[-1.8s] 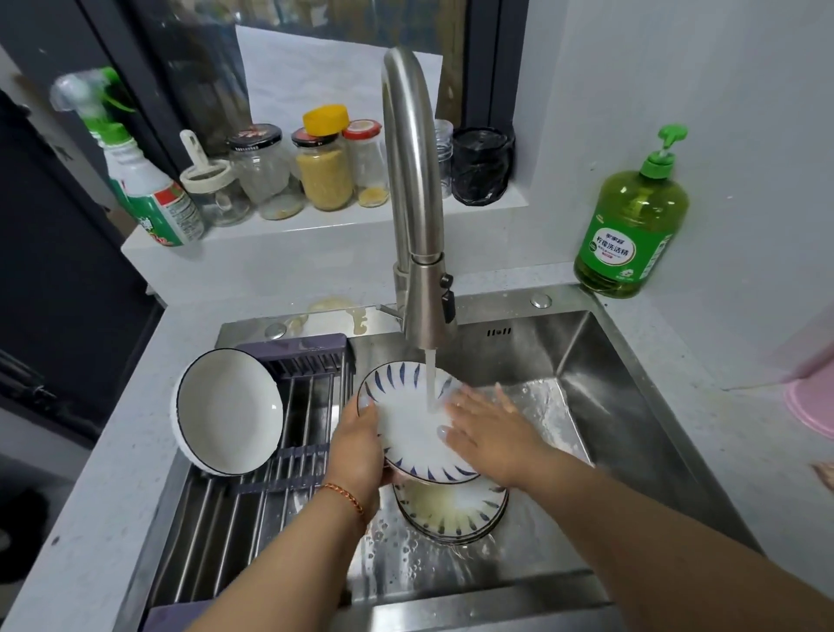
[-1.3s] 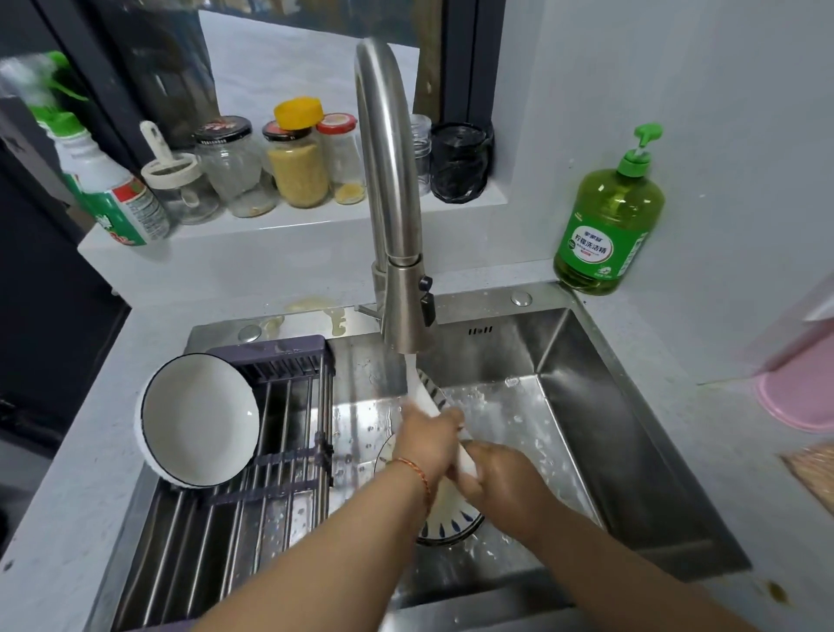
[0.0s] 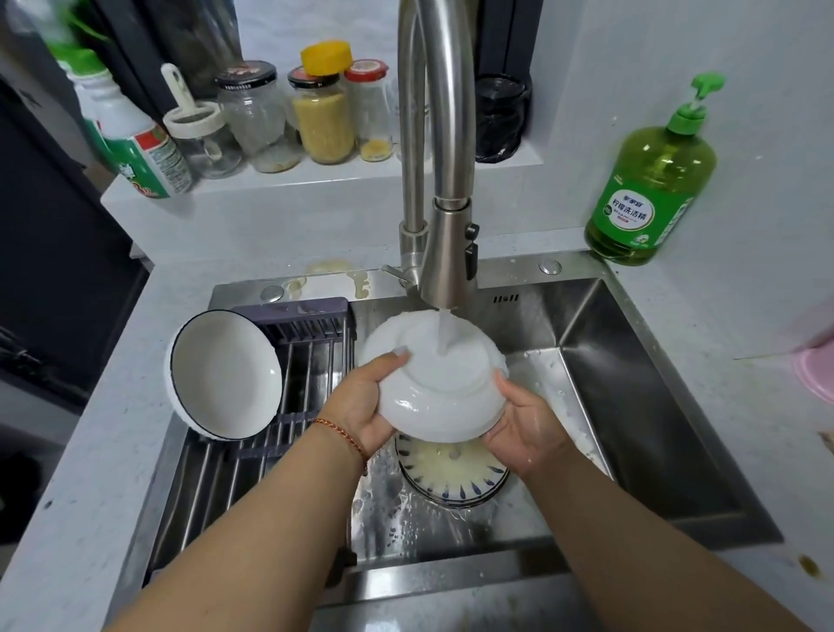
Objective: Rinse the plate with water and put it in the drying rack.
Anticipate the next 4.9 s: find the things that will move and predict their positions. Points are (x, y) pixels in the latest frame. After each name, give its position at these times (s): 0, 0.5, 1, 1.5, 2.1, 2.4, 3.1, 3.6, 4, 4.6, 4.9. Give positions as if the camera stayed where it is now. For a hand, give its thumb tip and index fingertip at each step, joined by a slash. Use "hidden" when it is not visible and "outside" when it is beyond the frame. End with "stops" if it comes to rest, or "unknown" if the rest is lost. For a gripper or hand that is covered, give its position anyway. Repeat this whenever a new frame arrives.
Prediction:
white plate with blue petal rim: (434, 377) (435, 403) (423, 401) (486, 360) (460, 394) (457, 407) (454, 395) (447, 386) (431, 384) (426, 393) (416, 390)
left hand: (412, 357)/(421, 355) (440, 405)/(422, 384) (411, 397)/(401, 364) (459, 320)/(456, 314) (482, 359)/(468, 322) (446, 326)/(438, 327) (397, 351)/(427, 355) (382, 357)/(408, 346) (370, 351)/(381, 330) (370, 360)/(379, 334) (366, 352)/(371, 331)
right hand: (483, 365)/(458, 361) (426, 332)/(429, 319) (429, 317)/(436, 342) (539, 337)/(499, 331) (494, 363)/(468, 369) (489, 375)/(462, 378) (418, 454)/(406, 423) (420, 376)/(424, 330) (398, 428)/(386, 399) (438, 398)/(442, 359) (428, 479)/(418, 433)

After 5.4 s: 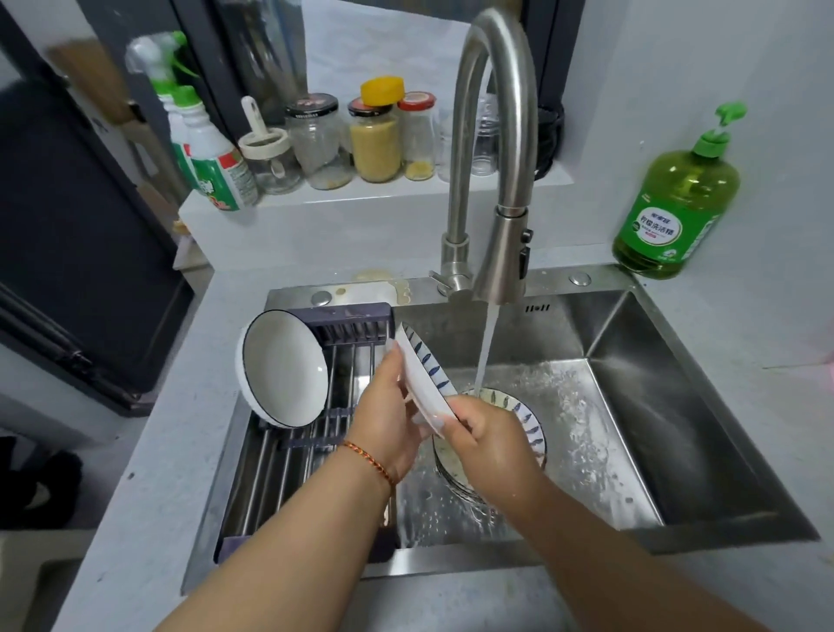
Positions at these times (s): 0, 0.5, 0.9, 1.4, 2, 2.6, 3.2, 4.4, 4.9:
white plate with blue petal rim: (426, 382) (374, 347) (291, 353) (285, 357) (290, 365) stops
white plate with blue petal rim: (493, 439) (493, 439) (493, 439) (493, 439) (493, 439) (487, 442) (488, 433) (483, 407) (476, 394)
left hand: (398, 339)/(431, 350) (259, 335)/(285, 315) (216, 321)/(266, 316) (188, 328)/(234, 319) (422, 411)/(424, 411) (447, 475)/(443, 487) (455, 463)/(448, 461) (421, 390)/(447, 390) (413, 374)/(437, 378)
right hand: (438, 412)/(427, 418) (373, 350)/(368, 369) (285, 349)/(290, 374) (255, 366)/(239, 372) (454, 430)/(453, 439) (535, 458)/(541, 473) (537, 458)/(536, 466) (449, 402)/(436, 368) (450, 420)/(430, 404)

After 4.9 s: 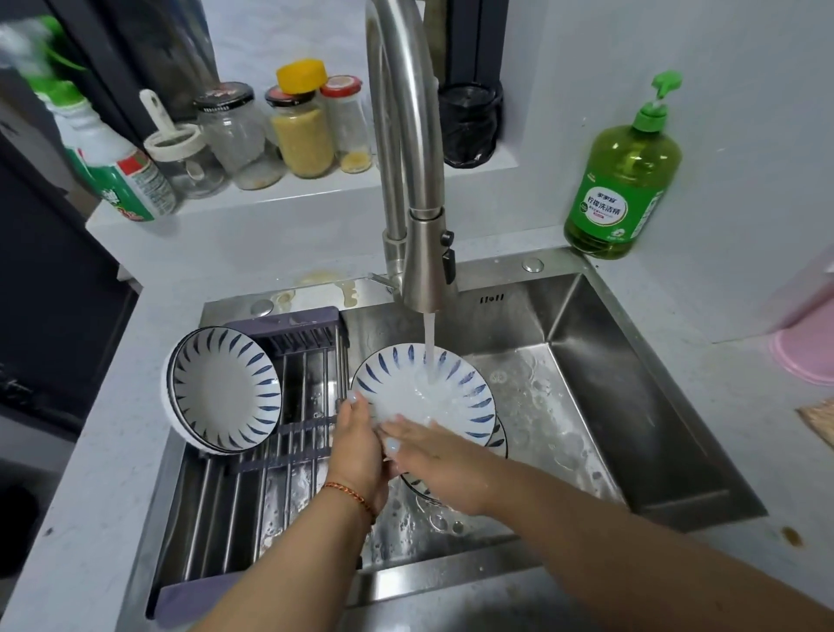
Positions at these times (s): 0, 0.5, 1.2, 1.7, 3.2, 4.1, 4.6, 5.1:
white plate with blue petal rim: (424, 403) (421, 401) (469, 384) (454, 402) (413, 379) (424, 388) (439, 419) (458, 390)
left hand: (356, 388)/(384, 389) (360, 380)/(384, 378) (457, 368)/(463, 366) (430, 323)/(441, 342) (394, 369)/(404, 361) (419, 385)/(413, 381) (431, 411)/(426, 395) (422, 343)/(411, 335)
right hand: (392, 439)/(374, 419) (437, 402)/(438, 365) (489, 418)/(476, 421) (460, 422)/(447, 410) (468, 361)/(466, 338) (437, 339)/(427, 319) (419, 333)/(414, 345) (515, 348)/(463, 352)

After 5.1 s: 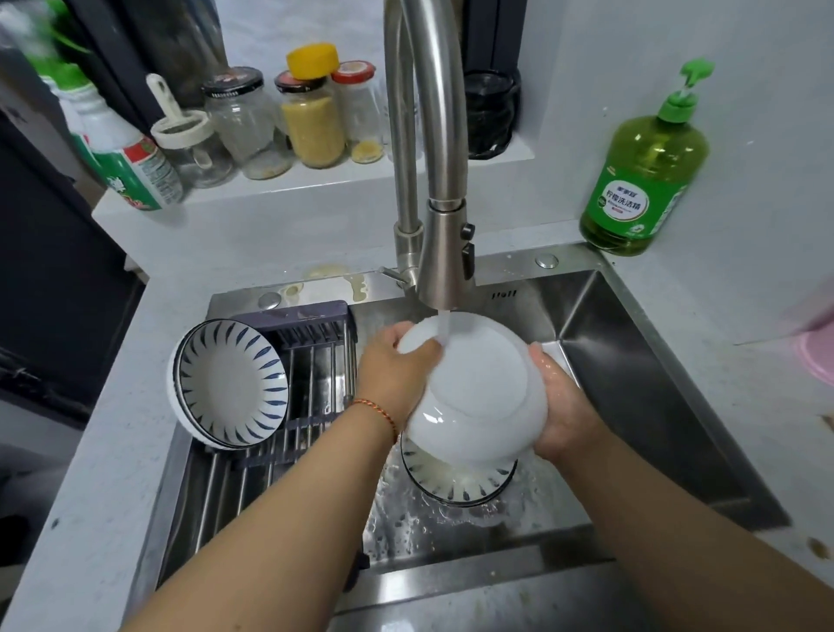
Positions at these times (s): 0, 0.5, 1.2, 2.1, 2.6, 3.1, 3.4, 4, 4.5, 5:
white plate with blue petal rim: (470, 388) (475, 392) (474, 392) (446, 391) (427, 390) (415, 386) (417, 405) (328, 385) (221, 373) (222, 379)
left hand: (435, 340)/(423, 332) (511, 393)/(492, 351) (447, 337)/(438, 332) (387, 353)/(401, 341) (372, 361)/(375, 333) (367, 354)/(357, 327) (385, 353)/(396, 350) (213, 378)/(236, 361) (121, 377)/(160, 362) (128, 382)/(156, 367)
right hand: (531, 346)/(476, 350) (533, 369)/(483, 367) (532, 358)/(484, 356) (414, 399)/(388, 388) (420, 389)/(432, 341) (432, 477)/(411, 436) (440, 449)/(430, 448) (329, 406)/(329, 408) (226, 385)/(227, 400) (203, 395)/(207, 424)

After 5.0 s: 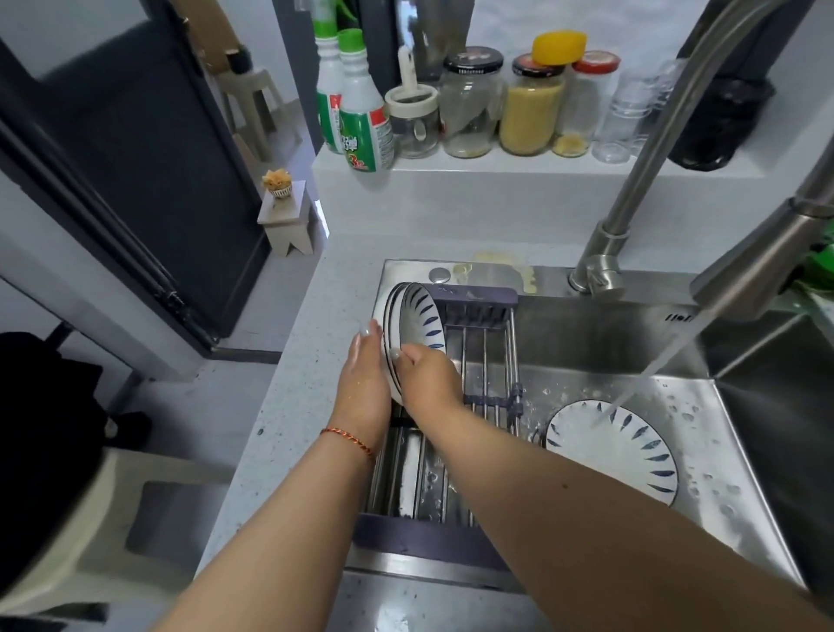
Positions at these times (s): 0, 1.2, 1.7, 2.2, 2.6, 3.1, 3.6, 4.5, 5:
white plate with blue petal rim: (611, 459) (607, 459) (619, 457) (636, 441) (638, 427) (657, 433) (639, 422) (651, 405) (702, 401)
left hand: (369, 323)/(375, 315) (600, 491)/(599, 494) (609, 495)/(600, 495) (585, 422)/(589, 432) (578, 398)/(592, 392) (582, 392)/(606, 399) (570, 383)/(589, 382) (599, 362)/(617, 368) (727, 389)/(676, 355)
right hand: (400, 349)/(408, 377) (663, 496)/(663, 503) (664, 493)/(660, 500) (704, 481)/(692, 487) (732, 448)/(737, 458) (641, 447)/(597, 409) (725, 476)/(676, 431) (714, 490)/(680, 454) (708, 430)/(722, 454)

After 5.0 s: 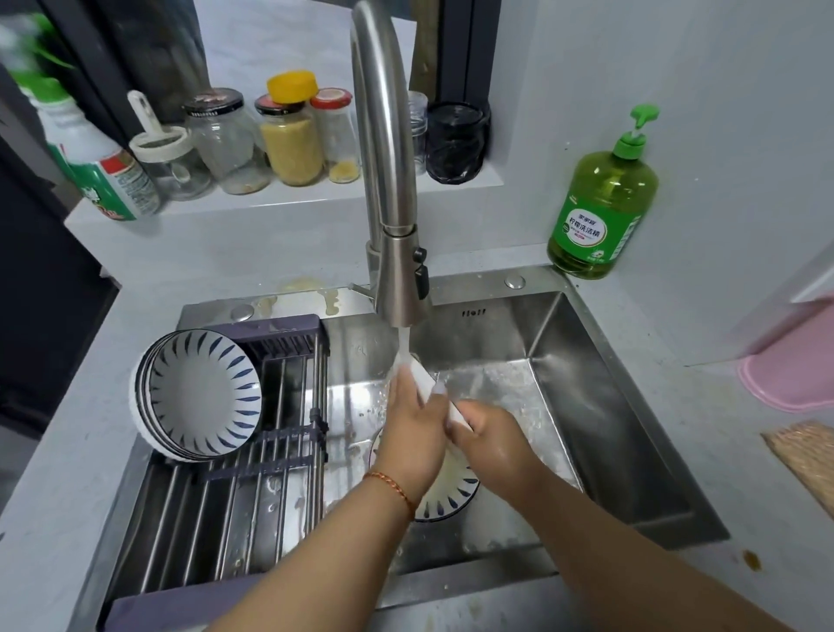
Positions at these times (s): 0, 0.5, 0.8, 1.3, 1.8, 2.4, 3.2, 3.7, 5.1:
white plate with blue petal rim: (434, 396) (434, 387) (428, 379) (399, 402) (383, 396) (392, 435) (446, 401) (436, 392) (377, 412)
left hand: (442, 382)/(421, 357) (383, 335)/(393, 341) (373, 369)/(387, 375) (373, 386)/(384, 381) (368, 384)/(376, 384) (376, 425)/(370, 412) (404, 343)/(405, 343) (374, 377)/(391, 375) (326, 379)/(348, 373)
right hand: (444, 420)/(445, 441) (459, 388)/(442, 383) (476, 373)/(454, 359) (462, 387)/(432, 378) (409, 427)/(410, 372) (373, 347)/(371, 348) (507, 363)/(459, 361) (501, 375)/(458, 360) (412, 424)/(408, 402)

